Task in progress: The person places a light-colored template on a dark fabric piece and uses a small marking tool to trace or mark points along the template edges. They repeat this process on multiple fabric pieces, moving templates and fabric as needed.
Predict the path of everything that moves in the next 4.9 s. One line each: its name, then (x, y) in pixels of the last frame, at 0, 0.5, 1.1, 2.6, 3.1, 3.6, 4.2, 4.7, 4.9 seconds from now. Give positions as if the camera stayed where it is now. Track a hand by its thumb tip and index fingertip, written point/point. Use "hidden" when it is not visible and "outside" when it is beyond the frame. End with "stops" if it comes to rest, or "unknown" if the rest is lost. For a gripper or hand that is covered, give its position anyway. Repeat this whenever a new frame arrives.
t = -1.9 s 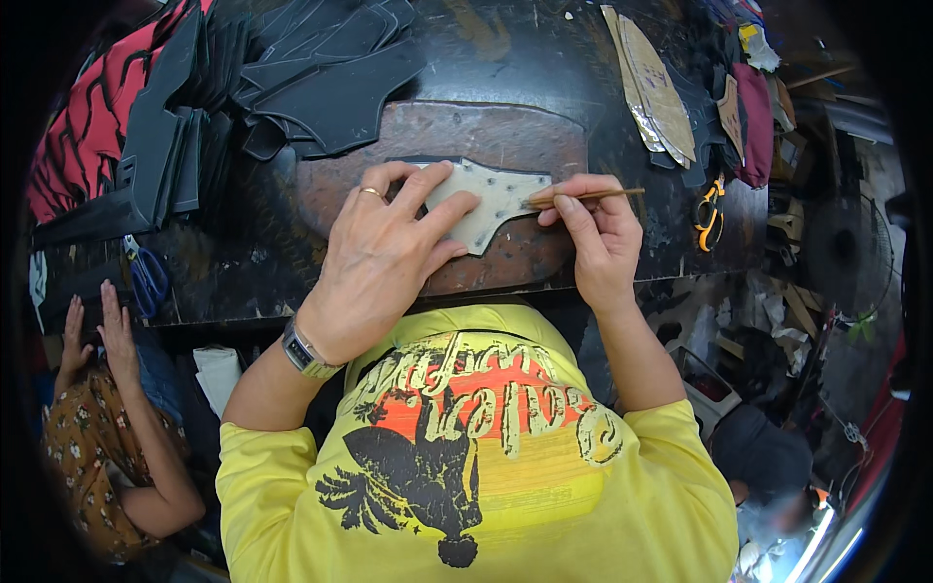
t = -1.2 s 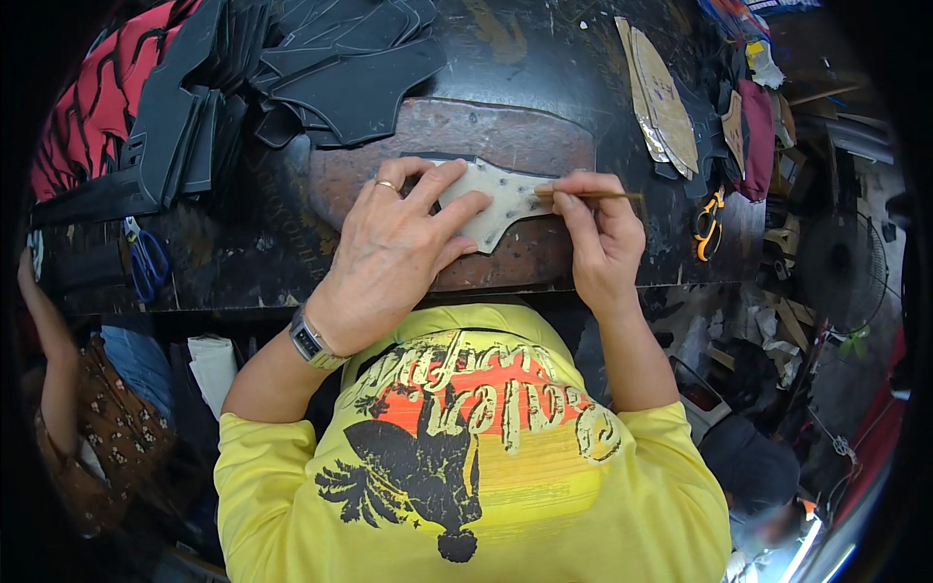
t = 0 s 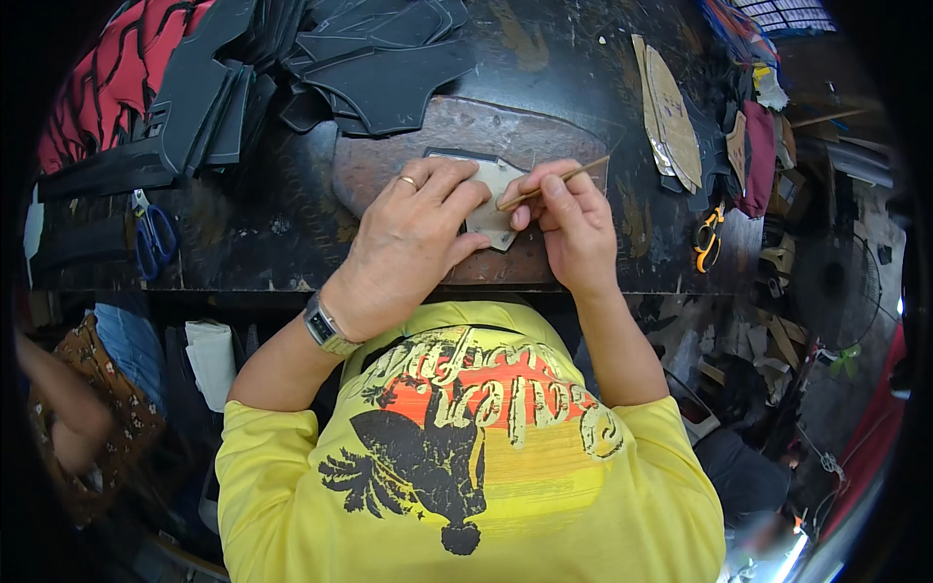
light perforated template: (493, 197) (491, 187) (484, 200) (513, 204) (525, 193) (548, 160) (548, 160) (567, 195) (629, 225)
thin marking tool: (554, 181) (515, 215) (531, 164) (545, 187) (582, 195) (596, 189) (595, 187) (612, 197) (660, 219)
single dark fabric piece: (459, 154) (458, 187) (456, 189) (464, 202) (481, 196) (402, 37) (375, 47) (378, 32) (378, 32)
left hand: (474, 238)/(487, 199) (438, 226)/(458, 193) (439, 231)/(458, 198) (483, 221)/(482, 160) (453, 179)/(475, 135) (448, 114)/(447, 85) (427, 65)/outside (513, 144)/(532, 92) (516, 158)/(531, 112)
right hand: (544, 184)/(529, 182) (496, 218)/(486, 219) (503, 172)/(488, 173) (538, 218)/(554, 177) (567, 202)/(574, 184) (578, 192)/(582, 176) (579, 191)/(584, 175) (601, 210)/(600, 195) (652, 233)/(650, 223)

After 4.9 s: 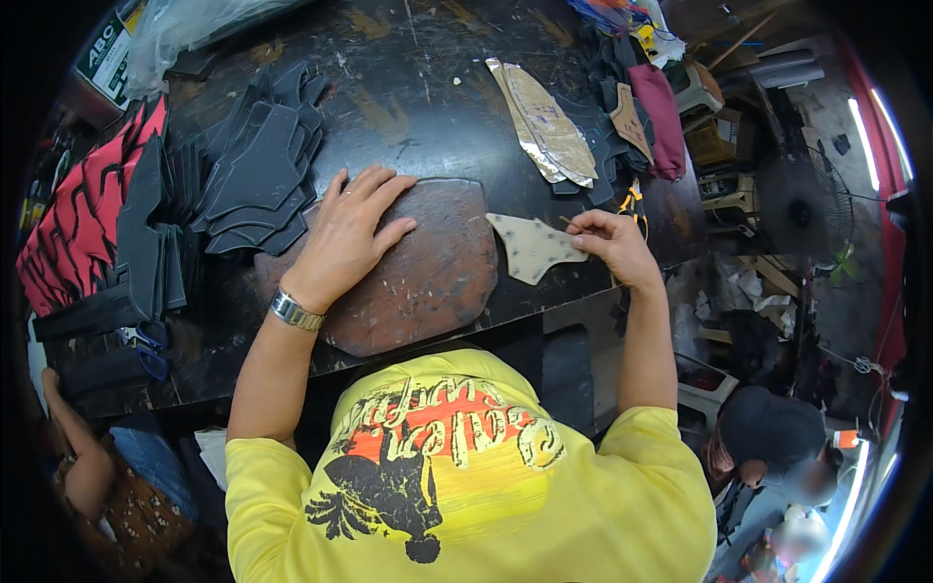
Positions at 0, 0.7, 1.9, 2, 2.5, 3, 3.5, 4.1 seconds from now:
light perforated template: (532, 245) (407, 87) stops
thin marking tool: (574, 223) (474, 94) hidden hidden hidden hidden (587, 178) hidden
long foil-edged cardboard templates: (544, 125) (544, 125) (549, 140) (542, 139) (512, 139) stops
left hand: (407, 225)/(408, 179) (405, 226)/(408, 178) (533, 153)/(547, 87) (520, 153)/(541, 89) (519, 129)/(512, 103) (548, 149)/(554, 83) (550, 151)/(563, 88) (553, 158)/(563, 92)
right hand: (570, 240)/(566, 230) (474, 107)/(477, 95) (622, 135)/(622, 159) (622, 135)/(621, 156) (621, 135)/(622, 151) (625, 162)/(627, 172) (570, 178)/(594, 172) (580, 167)/(583, 161)

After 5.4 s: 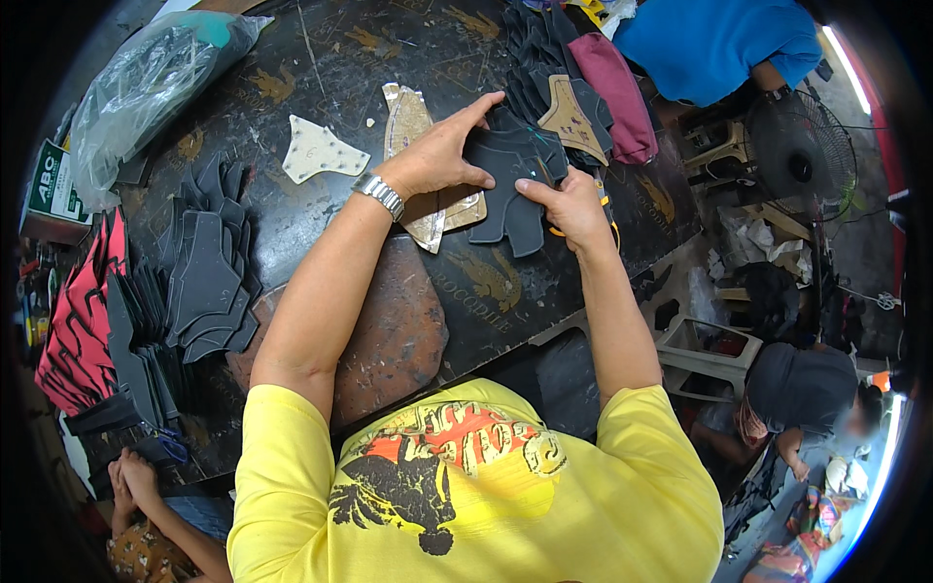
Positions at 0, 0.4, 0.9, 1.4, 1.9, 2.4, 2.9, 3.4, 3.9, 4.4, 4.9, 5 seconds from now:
thin marking tool: hidden hidden hidden hidden hidden hidden hidden (566, 130) (567, 130) (578, 127) (587, 124) (584, 120)
small brown cardboard template: (570, 120) (570, 120) (570, 120) (568, 118) (573, 120) (521, 269) stops
stack of dark fabric pieces with green edges: (515, 175) (526, 177) (499, 180) (343, 316) (345, 308) (352, 311) (354, 313) (356, 313) (355, 313) (359, 325) stops
stack of dark fabric pieces: (539, 87) (539, 87) (539, 87) (539, 87) (539, 87) (539, 87) (539, 87) (539, 87) (540, 121) (549, 118) stops
left hand: (491, 186)/(504, 90) (506, 175)/(485, 76) (498, 195)/(497, 183) (350, 333)/(342, 277) (354, 326)/(338, 234) (363, 325)/(344, 231) (377, 325)/(356, 234) (379, 327)/(356, 235) (365, 336)/(350, 249) (487, 191)/(466, 147) (545, 125)/(494, 108) (540, 131)/(487, 99)
right hand: (516, 186)/(522, 167) (538, 191)/(545, 170) (497, 213)/(502, 197) (579, 154)/(601, 138) (597, 151)/(601, 146) (576, 154)/(597, 128) (564, 140)/(591, 93) (568, 138)/(588, 99) (573, 149)/(584, 102) (592, 100)/(601, 95) (561, 122)/(581, 111) (561, 121)/(578, 112)

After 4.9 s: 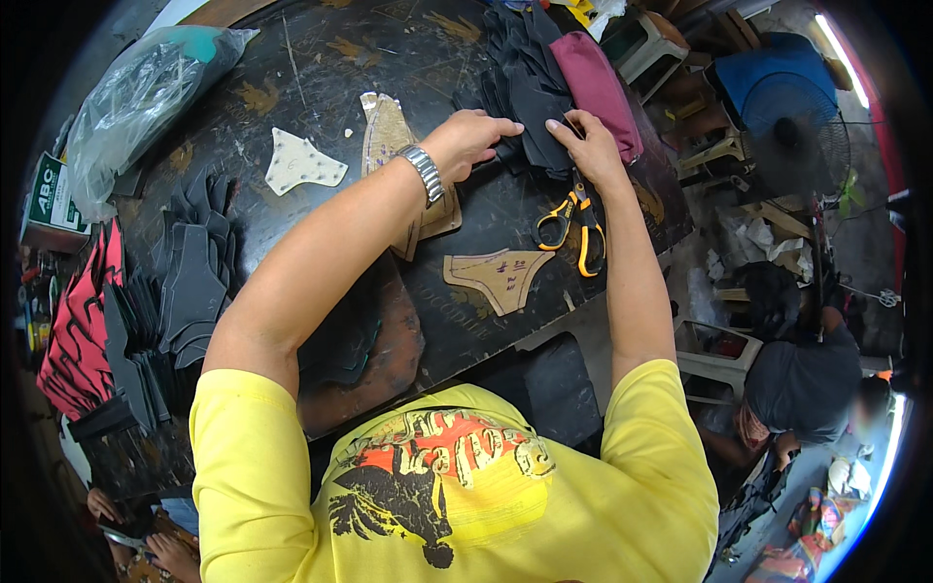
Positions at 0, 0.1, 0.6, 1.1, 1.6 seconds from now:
thin marking tool: (573, 125) (569, 121) (547, 115) (474, 114) (375, 259)
stack of dark fabric pieces: (531, 121) (529, 119) (510, 124) (309, 146) (276, 234)
left hand: (526, 128)/(477, 112) (522, 134)/(470, 103) (516, 120)/(491, 106) (309, 101)/(327, 92) (300, 234)/(294, 194)
right hand: (545, 124)/(567, 112) (544, 123)/(564, 113) (512, 128)/(534, 111) (451, 148)/(449, 125) (355, 287)/(368, 245)

